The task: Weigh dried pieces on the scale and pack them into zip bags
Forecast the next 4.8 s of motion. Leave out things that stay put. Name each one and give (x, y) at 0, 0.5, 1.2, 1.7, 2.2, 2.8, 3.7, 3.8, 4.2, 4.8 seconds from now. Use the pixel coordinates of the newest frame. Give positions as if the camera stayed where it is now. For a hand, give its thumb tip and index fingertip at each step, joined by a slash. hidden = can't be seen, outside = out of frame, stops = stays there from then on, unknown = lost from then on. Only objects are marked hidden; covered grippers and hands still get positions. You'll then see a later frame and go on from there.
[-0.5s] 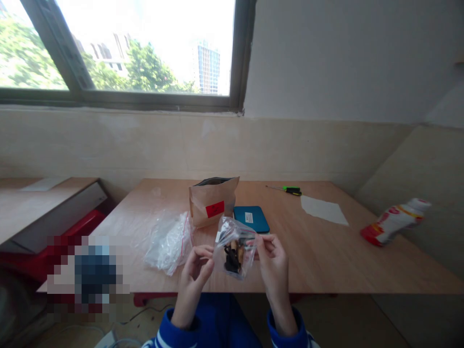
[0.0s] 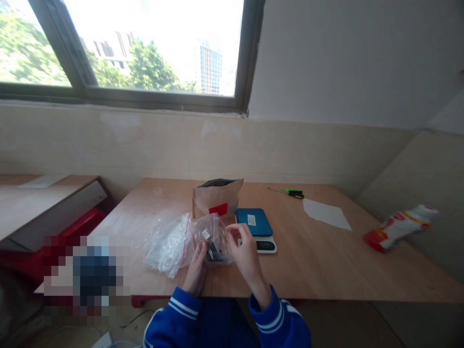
bunch of brown and dark dried pieces: (214, 251) (213, 253) (232, 191) (222, 184) hidden hidden hidden hidden hidden hidden
small dark dried piece: hidden hidden hidden hidden (228, 227) (228, 227) (222, 199) (227, 177) hidden hidden
right hand: (228, 232)/(227, 229) (210, 248)/(208, 240) (233, 192)/(236, 182) (226, 182)/(218, 184) (223, 179)/(217, 177) (228, 176)/(222, 174) (224, 202)/(220, 197) (227, 184)/(223, 177) (225, 214)/(217, 215) (207, 247)/(205, 235)

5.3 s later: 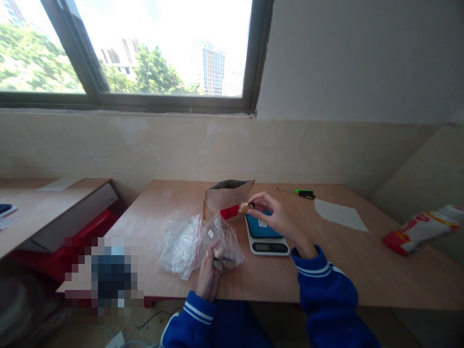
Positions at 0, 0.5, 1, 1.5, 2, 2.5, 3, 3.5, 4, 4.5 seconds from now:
pale dried slices with dark edges: (221, 257) (220, 260) (222, 260) (225, 263) (235, 234) (233, 179) (222, 188) (222, 188) (226, 185) (229, 188)
right hand: (247, 211)/(250, 204) (243, 189)/(240, 181) (228, 253)/(221, 246) (231, 264)/(221, 256) (238, 237)/(235, 232) (239, 179)/(232, 174) (235, 184)/(230, 184) (230, 190)/(225, 188) (230, 185)/(223, 186) (238, 185)/(234, 189)

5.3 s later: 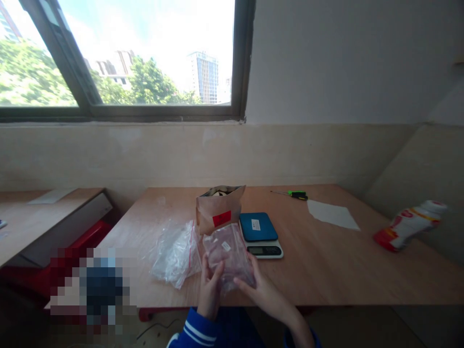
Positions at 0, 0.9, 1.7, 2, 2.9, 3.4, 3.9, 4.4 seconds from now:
clear zip bag with white label: (228, 256) (180, 238) (180, 248) stops
left hand: (221, 262)/(213, 246) (165, 226)/(161, 227) (190, 251)/(185, 237) stops
right hand: (237, 274)/(239, 249) (257, 267)/(250, 279) (309, 266)/(306, 257) (309, 266)/(306, 256) (310, 267)/(306, 257) (310, 268)/(307, 258) (268, 207)/(260, 202) (221, 194)/(215, 195)

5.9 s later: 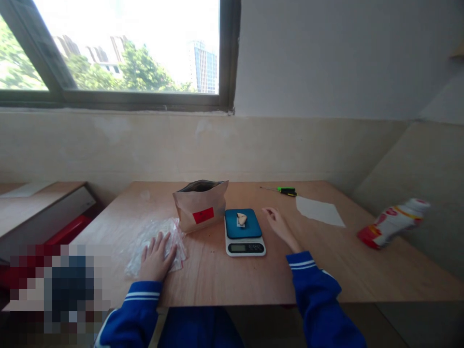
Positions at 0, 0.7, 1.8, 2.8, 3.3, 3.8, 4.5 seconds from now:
pale dried slices with dark edges: (241, 219) (241, 219) (246, 220) (277, 232) stops
right hand: (263, 211)/(261, 213) (282, 240)/(277, 239) (246, 226)/(245, 224) (257, 247)/(253, 249) (273, 240)/(269, 233) (279, 242)/(276, 231) (281, 243)/(277, 232)

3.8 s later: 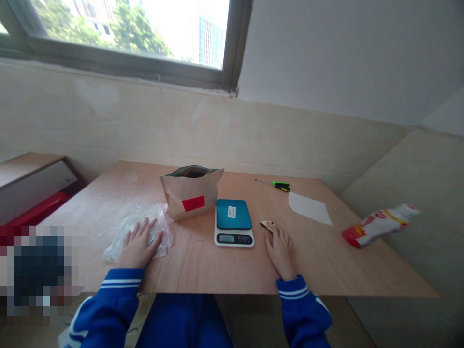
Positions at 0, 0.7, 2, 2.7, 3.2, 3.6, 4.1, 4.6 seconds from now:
pale dried slices with dark edges: (268, 225) (269, 227) (230, 211) stops
right hand: (268, 234)/(266, 223) (269, 235)/(267, 225) (194, 174)/(186, 181) (196, 191)/(190, 188) (197, 190)/(194, 186) (195, 193)/(190, 188) (195, 179)/(185, 179) (198, 193)/(185, 187)

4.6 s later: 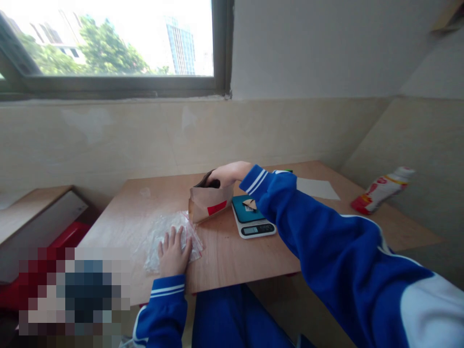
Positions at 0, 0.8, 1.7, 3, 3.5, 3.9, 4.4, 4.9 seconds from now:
dark oblong dried piece: hidden hidden (216, 162) (245, 211) stops
right hand: (219, 194)/(205, 191) (219, 197)/(209, 193) (221, 169)/(223, 162) (218, 182)/(209, 188) (219, 196)/(209, 190) (218, 199)/(211, 192) (216, 196)/(212, 193) (220, 199)/(212, 195)

